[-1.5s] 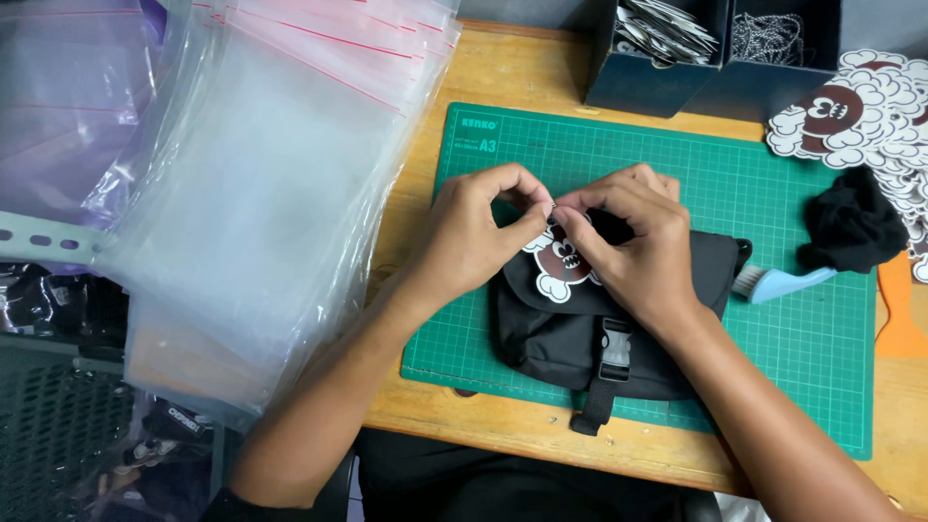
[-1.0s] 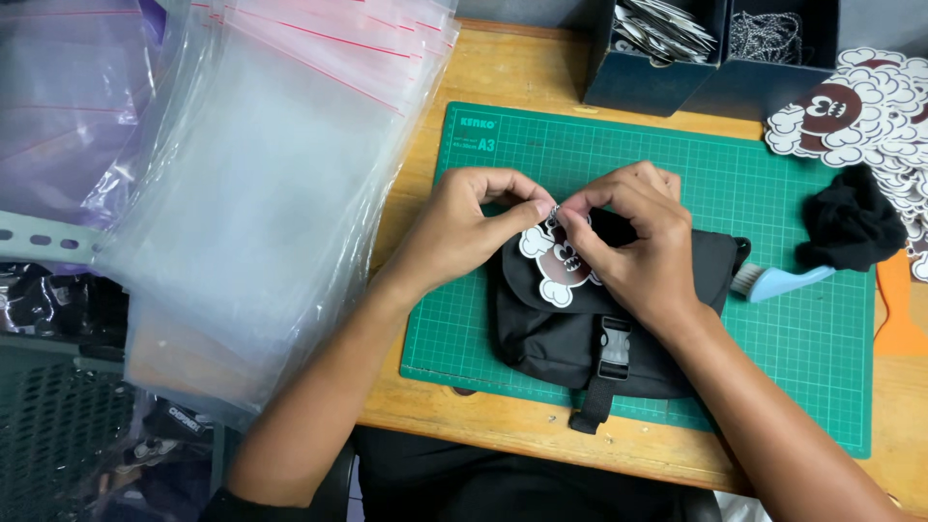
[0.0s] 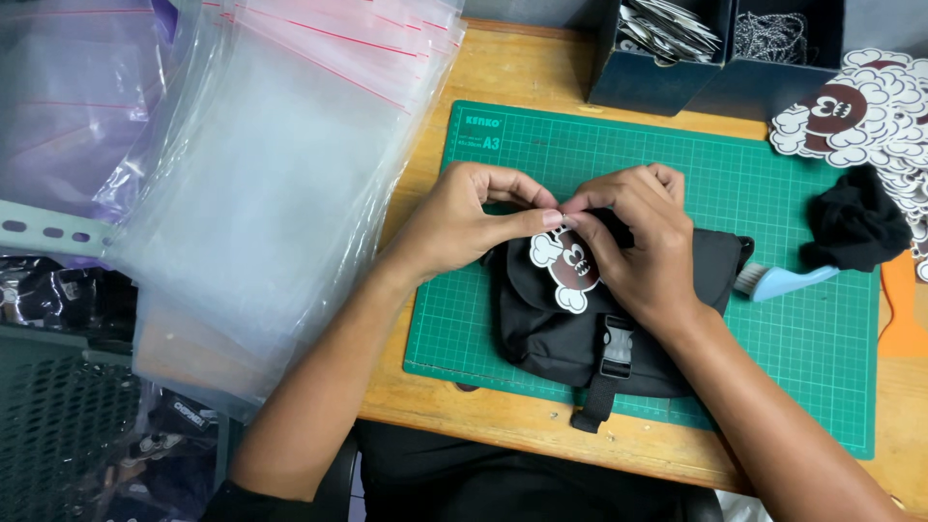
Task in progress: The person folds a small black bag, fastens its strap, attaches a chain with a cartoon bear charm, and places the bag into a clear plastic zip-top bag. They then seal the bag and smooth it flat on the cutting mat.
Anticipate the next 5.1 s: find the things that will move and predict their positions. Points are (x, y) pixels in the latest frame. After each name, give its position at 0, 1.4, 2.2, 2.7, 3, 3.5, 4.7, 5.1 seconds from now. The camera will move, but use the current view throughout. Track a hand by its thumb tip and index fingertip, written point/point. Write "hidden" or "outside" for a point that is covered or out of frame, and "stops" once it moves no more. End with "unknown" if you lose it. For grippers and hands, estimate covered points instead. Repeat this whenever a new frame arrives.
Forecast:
small black buckle bag: (619, 310) (619, 310) (619, 310) (619, 310) (618, 302) (616, 215) (614, 239) (616, 237)
cartoon charm with chain: (571, 264) (567, 266) (565, 258) (570, 249) (567, 250) (566, 173) (580, 217) (579, 214)
left hand: (555, 223)/(559, 209) (538, 198)/(548, 194) (559, 221)/(565, 210) (542, 240)/(560, 190) (543, 232)/(534, 212) (567, 244)/(562, 164) (541, 249)/(562, 188) (556, 269)/(566, 179)
right hand: (562, 207)/(569, 208) (550, 220)/(561, 212) (586, 197)/(595, 190) (614, 181)/(612, 183) (600, 231)/(603, 199) (568, 301)/(584, 217) (621, 206)/(633, 168) (625, 231)/(635, 158)

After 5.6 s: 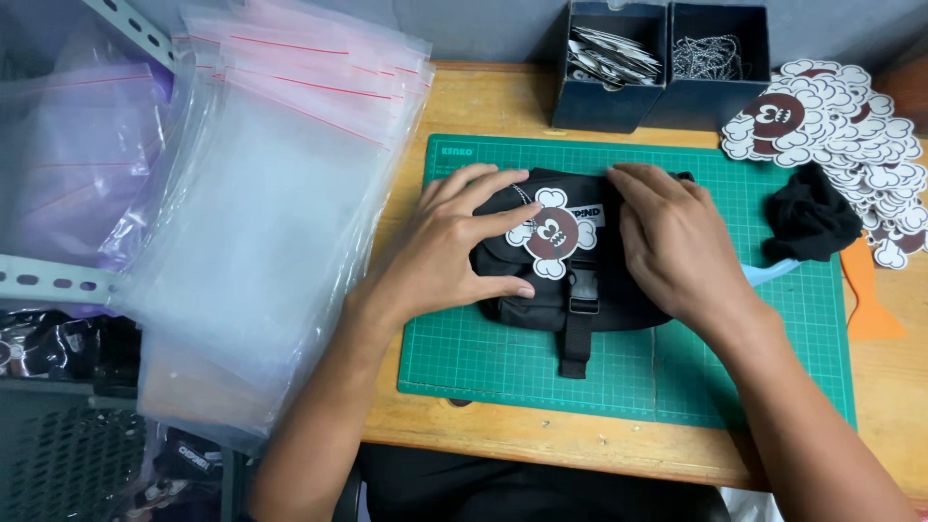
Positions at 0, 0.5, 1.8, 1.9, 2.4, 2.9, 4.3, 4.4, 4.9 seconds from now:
small black buckle bag: (586, 249) (572, 249) (595, 278) (595, 278) (595, 278) (595, 278) (740, 115) (683, 139) (614, 205)
cartoon charm with chain: (551, 233) (535, 231) (555, 242) (555, 242) (555, 242) (555, 242) (771, 117) (691, 161) (621, 186)
clear zip-top bag: hidden (286, 239) (433, 170) (434, 170) (411, 192) (443, 174) (417, 111) (423, 120) (431, 133)
left hand: (530, 294)/(541, 211) (407, 180)/(380, 145) (539, 234)/(535, 235) (549, 247)/(542, 230) (521, 202)/(480, 234) (512, 236)/(485, 258) (456, 200)/(491, 155) (464, 199)/(496, 153) (487, 220)/(488, 139)
right hand: (628, 208)/(607, 171) (549, 246)/(536, 196) (564, 229)/(564, 229) (565, 228)/(566, 229) (528, 243)/(550, 260) (536, 240)/(564, 258) (820, 123)/(860, 110) (732, 168)/(820, 158) (640, 189)/(694, 191)

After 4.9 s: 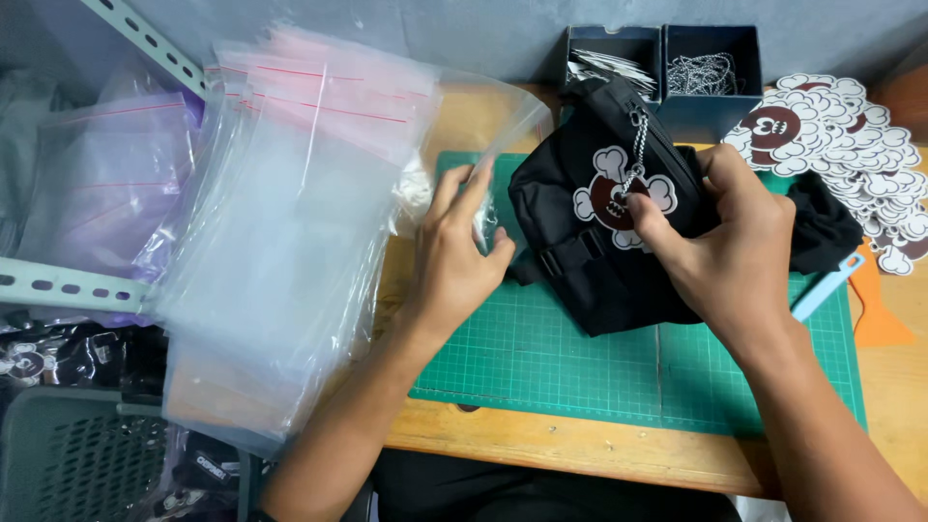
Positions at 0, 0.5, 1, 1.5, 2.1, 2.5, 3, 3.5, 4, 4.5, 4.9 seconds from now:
small black buckle bag: (616, 218) (608, 298) (632, 293) (631, 289) (609, 268) (586, 290) (588, 274) (565, 252) (548, 231) (532, 217) (562, 186)
cartoon charm with chain: (622, 199) (582, 271) (608, 253) (616, 244) (598, 220) (574, 249) (557, 226) (527, 215) (477, 196) (470, 185) (500, 146)
clear zip-top bag: (442, 152) (437, 121) (500, 100) (506, 111) (493, 158) (479, 220) (487, 194) (494, 200) (429, 214) (454, 202) (500, 154)
left hand: (496, 233)/(495, 157) (487, 256)/(540, 162) (468, 234)/(527, 175) (487, 260)/(557, 189) (495, 266)/(562, 207) (514, 295)/(597, 222) (502, 292)/(577, 224) (516, 297)/(591, 228) (502, 275)/(533, 174) (514, 283)/(565, 184) (518, 278)/(581, 196)
right hand: (642, 202)/(693, 203) (586, 261)/(611, 258) (618, 238)/(602, 225) (625, 229)/(605, 215) (611, 204)/(607, 198) (577, 248)/(581, 237) (597, 229)/(586, 216) (603, 244)/(589, 214) (592, 236)/(595, 218) (577, 226)/(575, 205) (609, 207)/(602, 180)

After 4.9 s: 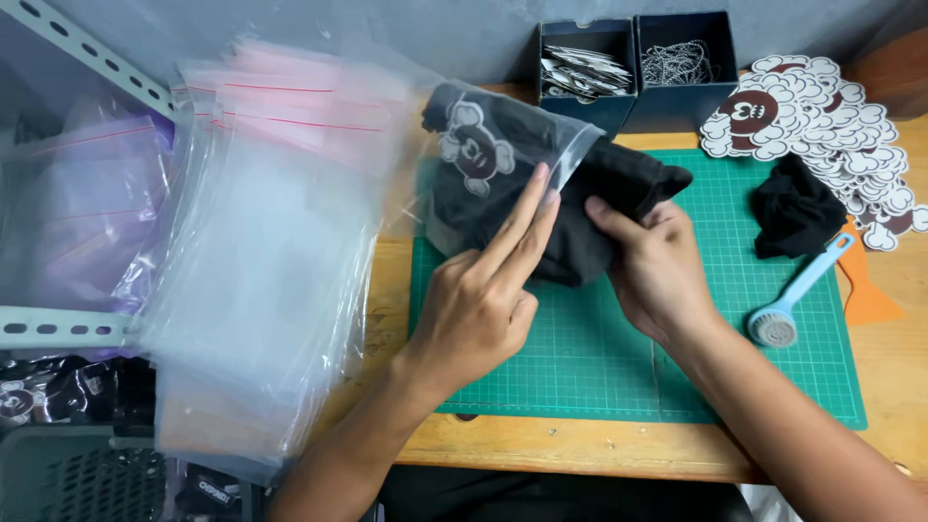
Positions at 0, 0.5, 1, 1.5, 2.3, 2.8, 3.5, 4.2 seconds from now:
small black buckle bag: (539, 186) (475, 230) (483, 224) (474, 221) (470, 220) (476, 218) (483, 218) (485, 220)
cartoon charm with chain: (474, 148) (412, 198) (425, 191) (412, 197) (419, 194) stops
clear zip-top bag: (471, 160) (484, 232) (494, 227) stops
white-lettered logo sticker: hidden hidden hidden hidden (564, 62) (582, 53) (637, 219) (542, 204)
left hand: (500, 283)/(556, 197) (571, 339)/(622, 240) (598, 305)/(602, 243) (604, 312)/(569, 214) (580, 294)/(552, 229) (583, 297)/(562, 232) (593, 330)/(586, 238) (595, 332)/(602, 260)
right hand: (588, 203)/(579, 176) (536, 236)/(573, 280) (542, 247)/(521, 249) (611, 200)/(584, 208) (567, 82)/(592, 80) (633, 29)/(637, 56) (680, 214)/(672, 215) (584, 211)/(611, 193)

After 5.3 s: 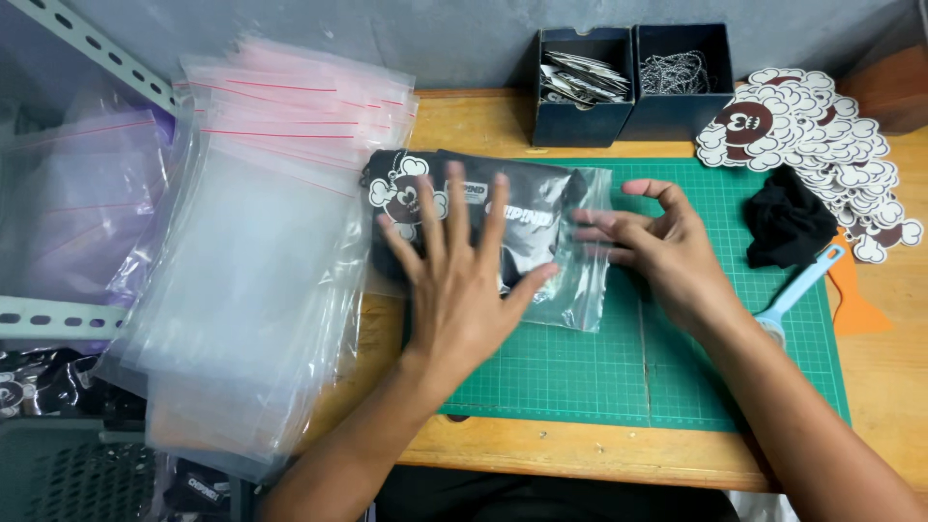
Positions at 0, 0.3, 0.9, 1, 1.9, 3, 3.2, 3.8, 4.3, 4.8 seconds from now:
small black buckle bag: (476, 223) (470, 227) (509, 233) (504, 232) stops
cartoon charm with chain: (407, 197) (410, 201) (443, 209) (442, 213) (451, 220) stops
clear zip-top bag: (490, 235) (489, 240) (526, 236) (525, 235) (521, 242) stops
left hand: (558, 269)/(499, 175) (552, 265)/(512, 188) (548, 269)/(480, 179) (558, 274)/(502, 181) (579, 319)/(590, 242) (572, 321)/(587, 246) (572, 319)/(587, 246) (570, 317)/(587, 243) (572, 310)/(583, 234) (571, 305)/(582, 230)
right hand: (610, 217)/(627, 193) (572, 262)/(582, 216) (633, 236)/(646, 193) (629, 248)/(634, 193) (629, 170)/(635, 173) (635, 174)/(639, 193) (638, 176)/(650, 207) (636, 201)/(638, 213) (631, 205)/(639, 225) (623, 224)/(635, 254)

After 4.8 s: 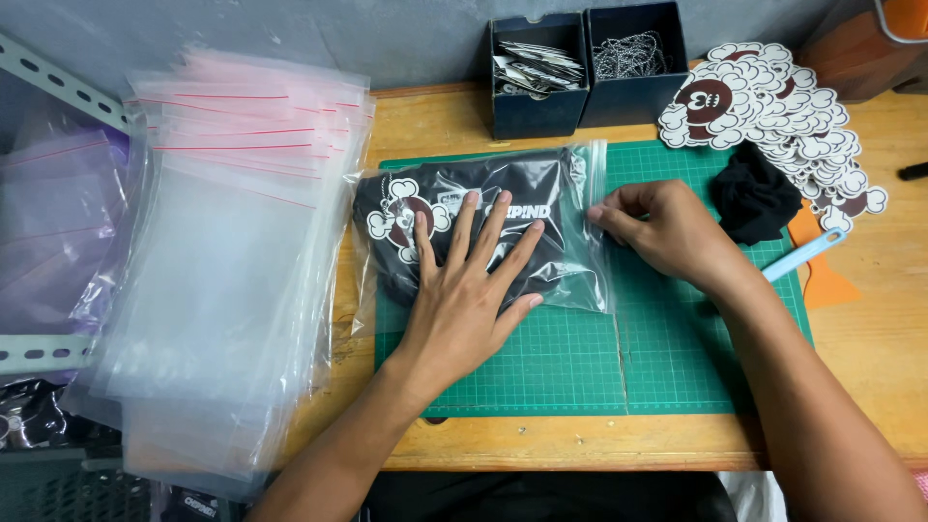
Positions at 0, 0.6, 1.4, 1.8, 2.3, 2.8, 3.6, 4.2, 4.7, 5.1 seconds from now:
crumpled black cloth: (753, 193) (753, 193) (753, 193) (753, 193) (753, 193) (753, 193) (753, 193) (753, 193) (753, 193) (615, 202)
left hand: (541, 297)/(543, 221) (542, 294)/(543, 221) (504, 262)/(479, 181) (505, 266)/(480, 183) (508, 268)/(462, 176) (510, 265)/(460, 174) (525, 275)/(480, 179) (531, 279)/(495, 191) (504, 251)/(490, 210) (501, 244)/(490, 253)
right hand: (590, 210)/(604, 240) (595, 235)/(609, 253) (475, 255)/(469, 180) (483, 251)/(477, 180) (484, 249)/(475, 180) (492, 237)/(475, 183) (563, 184)/(559, 129) (610, 186)/(593, 128) (663, 159)/(655, 154) (630, 190)/(633, 186)

